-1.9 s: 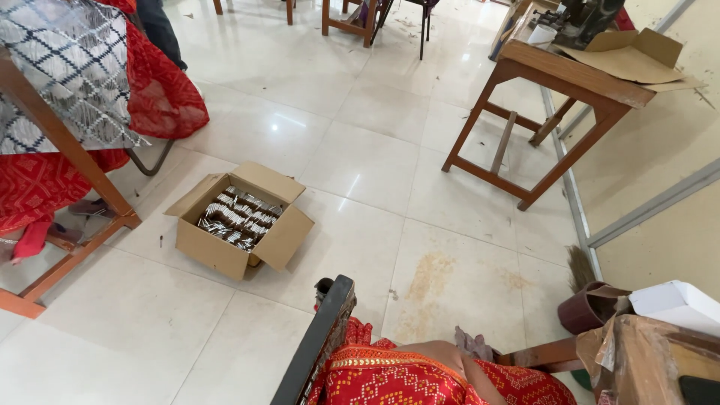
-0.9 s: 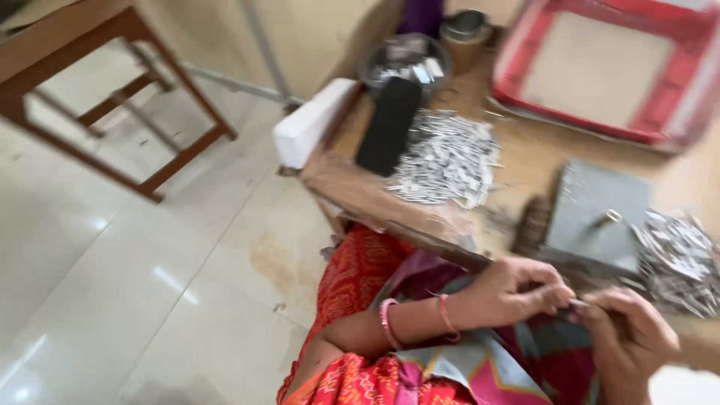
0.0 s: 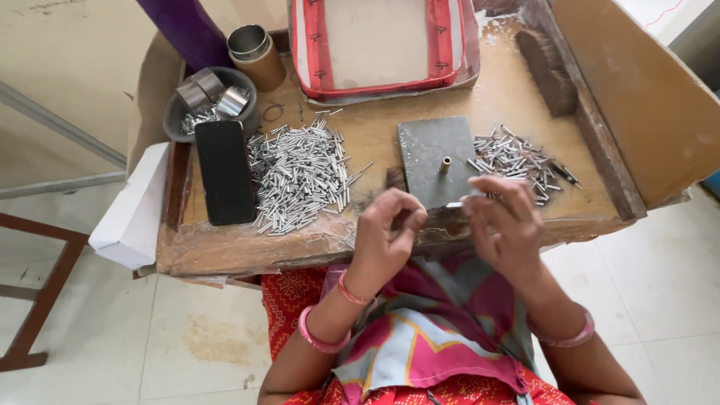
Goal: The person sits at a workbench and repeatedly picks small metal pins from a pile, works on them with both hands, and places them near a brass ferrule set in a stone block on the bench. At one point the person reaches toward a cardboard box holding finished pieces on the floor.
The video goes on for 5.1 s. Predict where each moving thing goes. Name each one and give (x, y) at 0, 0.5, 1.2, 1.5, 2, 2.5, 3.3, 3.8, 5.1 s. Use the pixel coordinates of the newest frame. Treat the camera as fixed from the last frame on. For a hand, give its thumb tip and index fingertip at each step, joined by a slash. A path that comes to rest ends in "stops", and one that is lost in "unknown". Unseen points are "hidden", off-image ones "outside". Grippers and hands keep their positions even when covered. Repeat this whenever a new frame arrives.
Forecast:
small metal pin: (456, 205) hidden hidden hidden hidden hidden (435, 253) (430, 244) (443, 223)
left hand: (422, 213)/(415, 212) (400, 184)/(394, 165) (377, 179)/(378, 169) (382, 209)/(384, 193) (392, 212)/(390, 203) (372, 195)/(371, 187) (419, 261)/(426, 247) (429, 243)/(427, 245) (427, 228)/(436, 219)
right hand: (471, 203)/(469, 198) (412, 225)/(410, 211) (398, 208)/(394, 196) (400, 206)/(400, 198) (417, 209)/(418, 203) (416, 249)/(414, 235) (441, 251)/(434, 246) (436, 256)/(437, 241) (456, 225)/(451, 224)

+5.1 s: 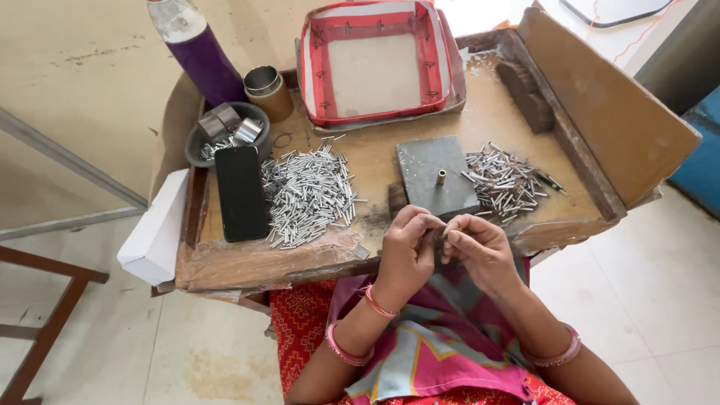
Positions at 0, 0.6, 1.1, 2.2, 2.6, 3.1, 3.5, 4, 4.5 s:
small metal pin: (443, 231) (455, 249) (466, 266) (468, 261) (469, 262) (471, 266) (471, 265) (468, 270) (459, 262)
left hand: (429, 234)/(437, 225) (450, 262)/(454, 249) (457, 273)/(464, 265) (464, 268)/(452, 264) (462, 267)/(453, 261) (463, 266)/(460, 265) (465, 269)/(457, 264) (467, 273)/(456, 271) (457, 263)/(447, 265)
right hand: (455, 233)/(450, 233) (472, 253)/(465, 254) (477, 274)/(473, 265) (479, 265)/(477, 256) (481, 267)/(479, 254) (477, 269)/(481, 258) (475, 268)/(481, 258) (474, 272)/(478, 264) (468, 270)/(467, 260)

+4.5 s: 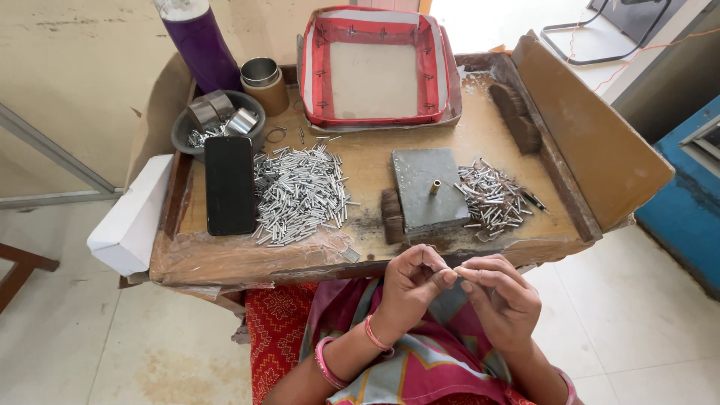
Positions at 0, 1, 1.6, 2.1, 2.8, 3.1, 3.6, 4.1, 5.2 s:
small metal pin: (456, 273) (442, 253) hidden hidden hidden hidden hidden hidden (436, 264)
left hand: (453, 274)/(443, 276) (439, 255)/(432, 262) (411, 212)/(390, 188) (361, 184)/(382, 172) (381, 233)/(383, 216) (388, 230)/(387, 223) (395, 227)/(393, 223) (391, 222)/(392, 218) (426, 264)/(428, 259)
right hand: (463, 281)/(465, 272) (448, 258)/(445, 246) (433, 244)/(430, 237) (392, 233)/(389, 225) (396, 231)/(395, 222) (397, 230)/(396, 224) (415, 263)/(413, 254) (415, 265)/(416, 259) (441, 266)/(446, 260)

